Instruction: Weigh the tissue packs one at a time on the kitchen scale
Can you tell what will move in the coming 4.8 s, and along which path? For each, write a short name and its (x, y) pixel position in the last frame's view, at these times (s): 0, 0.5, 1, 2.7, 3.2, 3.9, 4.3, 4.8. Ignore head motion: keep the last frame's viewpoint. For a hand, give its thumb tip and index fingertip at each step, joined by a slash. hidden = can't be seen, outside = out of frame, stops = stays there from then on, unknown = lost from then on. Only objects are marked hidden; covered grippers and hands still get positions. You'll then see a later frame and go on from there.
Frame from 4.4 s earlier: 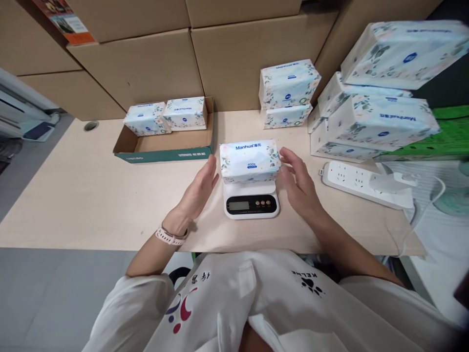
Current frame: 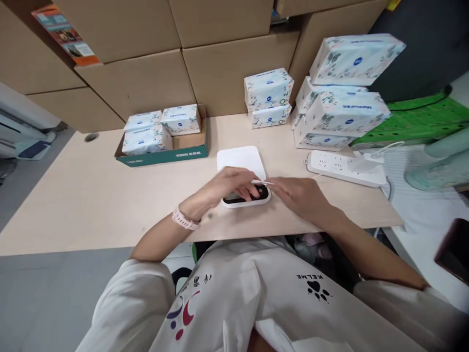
white kitchen scale: (243, 172) (248, 173) (250, 170) (214, 164) (218, 167) (219, 167) (221, 170) (223, 172)
white charging cable: (265, 183) (279, 160) (279, 159) (261, 166) (244, 172) (246, 174) (248, 178) (252, 180)
left hand: (257, 176)/(256, 184) (221, 168)/(226, 171) (244, 158)/(245, 165) (200, 159)/(213, 157) (201, 161)/(214, 159) (202, 162)/(213, 160) (203, 162)/(212, 160) (206, 162)/(215, 162)
right hand: (273, 184)/(266, 182) (266, 160)/(260, 161) (266, 160)/(259, 160) (247, 163)/(246, 165) (255, 167)/(244, 173) (258, 170)/(245, 176) (259, 177)/(247, 180) (260, 177)/(251, 182)

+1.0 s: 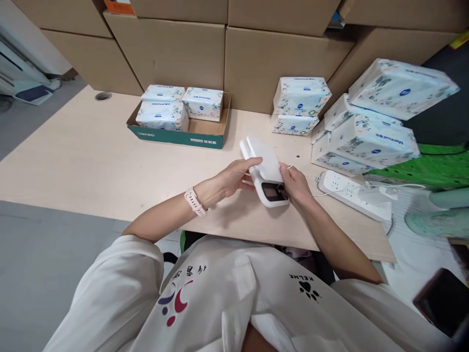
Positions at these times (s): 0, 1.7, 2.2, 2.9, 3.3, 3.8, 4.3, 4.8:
white kitchen scale: (265, 171) (228, 156) (231, 160) (232, 161) (234, 164) (236, 167) (242, 163) (243, 162)
white charging cable: (292, 167) (280, 170) (262, 172) (263, 175) (264, 180) (267, 182) (283, 175) (284, 178)
left hand: (264, 158)/(263, 165) (215, 147)/(229, 149) (216, 150)/(228, 151) (216, 151)/(226, 151) (217, 150)/(226, 152) (221, 152)/(229, 155) (225, 151)/(232, 153) (225, 150)/(233, 153)
right hand: (281, 165)/(272, 163) (273, 164)/(269, 166) (280, 170)/(269, 174) (281, 175)/(266, 177) (278, 182)/(266, 182) (281, 182)/(271, 185) (277, 174)/(276, 172) (277, 176)/(277, 175)

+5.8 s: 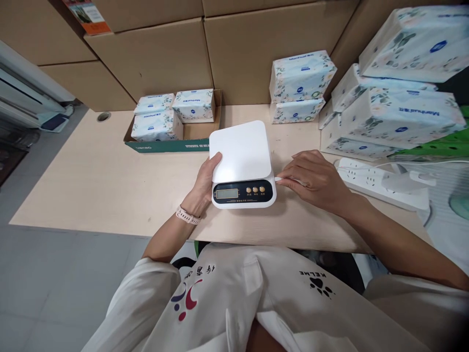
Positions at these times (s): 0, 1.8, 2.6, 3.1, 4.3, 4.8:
white kitchen scale: (242, 165) (257, 165) stops
white charging cable: (286, 179) (308, 163) stops
left hand: (224, 152)/(228, 151) (196, 145)/(193, 174) stops

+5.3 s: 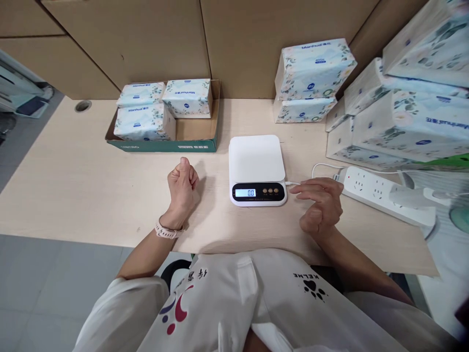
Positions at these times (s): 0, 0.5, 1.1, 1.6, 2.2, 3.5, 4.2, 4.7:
white floral tissue pack: (414, 125) (414, 125) (414, 125) (414, 98) (261, 147) stops
left hand: (188, 150)/(185, 181) (174, 151)/(180, 181) (378, 69)/(377, 86) (354, 78)/(367, 68) (220, 141)/(243, 145) (187, 160)/(201, 145) (187, 160)/(203, 145) (192, 162)/(207, 147)

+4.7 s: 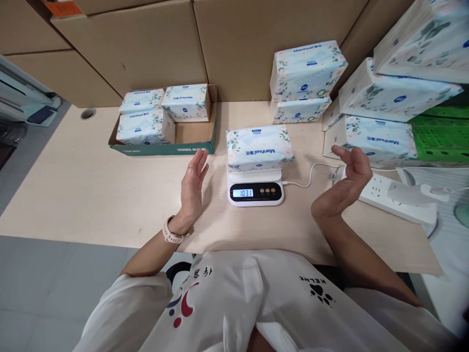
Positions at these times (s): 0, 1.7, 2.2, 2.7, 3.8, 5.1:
white floral tissue pack: (259, 148) (259, 148) (196, 100) (185, 126) stops
white floral tissue pack: (307, 70) (307, 70) (307, 70) (307, 70) (278, 94) (256, 146)
left hand: (188, 165)/(204, 150) (210, 153)/(225, 143) (160, 98)/(173, 92) (188, 137)/(177, 125) (232, 105)/(246, 95) (190, 171)/(201, 147)
right hand: (343, 184)/(352, 149) (307, 158)/(302, 136) (215, 110)/(225, 83) (193, 126)/(201, 121) (315, 111)/(315, 83) (347, 189)/(367, 151)

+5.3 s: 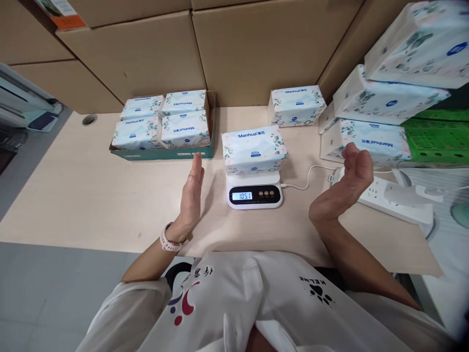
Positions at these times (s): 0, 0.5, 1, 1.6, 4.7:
white floral tissue pack: (297, 106) (297, 106) (297, 106) (297, 106) (287, 89)
left hand: (189, 174)/(200, 151) (185, 173)/(202, 154) (187, 174)/(204, 157) (189, 176)/(206, 159) (255, 83)/(272, 90)
right hand: (347, 191)/(365, 154) (353, 195)/(372, 156) (351, 194)/(362, 155) (335, 187)/(343, 150) (316, 87)/(311, 75)

